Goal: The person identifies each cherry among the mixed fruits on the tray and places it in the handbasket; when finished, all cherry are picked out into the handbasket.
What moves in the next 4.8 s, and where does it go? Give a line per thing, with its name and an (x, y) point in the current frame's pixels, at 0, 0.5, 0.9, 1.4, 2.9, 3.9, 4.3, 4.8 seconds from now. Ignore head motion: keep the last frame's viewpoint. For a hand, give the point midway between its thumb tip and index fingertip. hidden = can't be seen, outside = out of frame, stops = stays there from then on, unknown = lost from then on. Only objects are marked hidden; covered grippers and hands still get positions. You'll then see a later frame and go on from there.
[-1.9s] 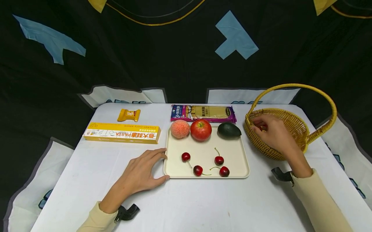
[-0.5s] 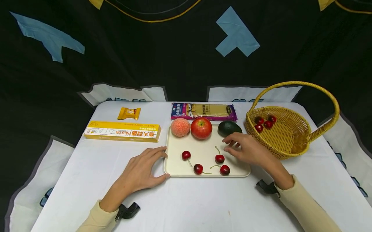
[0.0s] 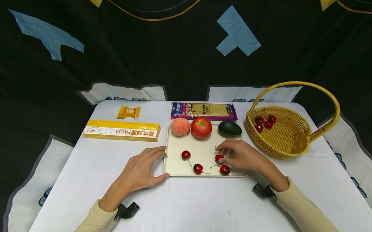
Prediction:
red cherry: (219, 159) (219, 157) (220, 155) (224, 147) (264, 128) stops
right hand: (213, 156) (212, 158) (213, 156) (219, 149) (258, 128) stops

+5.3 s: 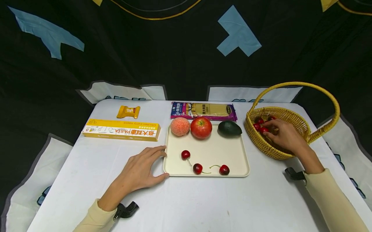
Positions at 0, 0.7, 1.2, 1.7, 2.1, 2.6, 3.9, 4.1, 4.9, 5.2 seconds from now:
red cherry: (185, 155) (185, 155) (185, 155) (185, 155) (185, 155) (185, 155) (184, 159) (184, 161) (185, 163) (187, 154)
right hand: (258, 130) (248, 123) (235, 121) (222, 123) (210, 128) (195, 142) (180, 163) (180, 165) (180, 166) (183, 158)

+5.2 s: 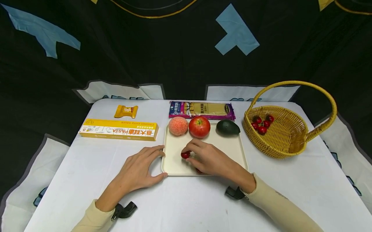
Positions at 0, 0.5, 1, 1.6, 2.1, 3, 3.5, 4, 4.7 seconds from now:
red cherry: (185, 154) (202, 138) (219, 132) (250, 125) (266, 126) (271, 127) (270, 129) (270, 130) hidden
right hand: (181, 157) (196, 141) (214, 134) (245, 127) (261, 126) (264, 129) (263, 130) (261, 128) (245, 124)

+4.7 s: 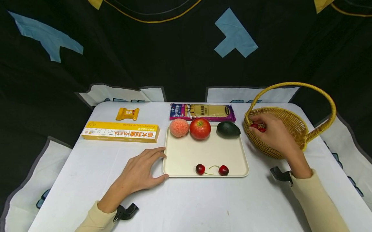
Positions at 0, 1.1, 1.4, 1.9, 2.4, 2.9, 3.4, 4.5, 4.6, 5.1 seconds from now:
red cherry with dark patch: (200, 169) (200, 169) (200, 169) (200, 169) (202, 170) (203, 167) (211, 156) (260, 130) (264, 130) (269, 130)
right hand: (245, 125) (220, 140) (213, 146) (200, 163) (196, 170) (197, 168) (206, 157) (254, 131) (258, 130) (263, 130)

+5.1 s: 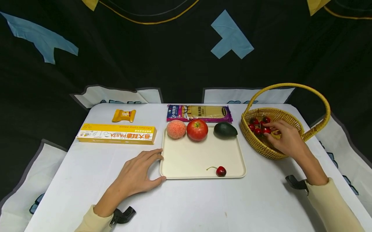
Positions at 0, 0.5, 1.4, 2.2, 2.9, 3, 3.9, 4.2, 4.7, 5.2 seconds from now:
right hand: (260, 131) (259, 133) (257, 136) (251, 130) (237, 132) (235, 133) (215, 157) (214, 165) (214, 171) (216, 167)

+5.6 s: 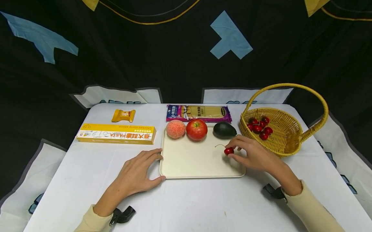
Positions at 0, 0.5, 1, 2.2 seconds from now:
red cherry: (229, 151) (246, 135) (255, 128) (257, 134)
right hand: (224, 153) (240, 137) (251, 129) (250, 135)

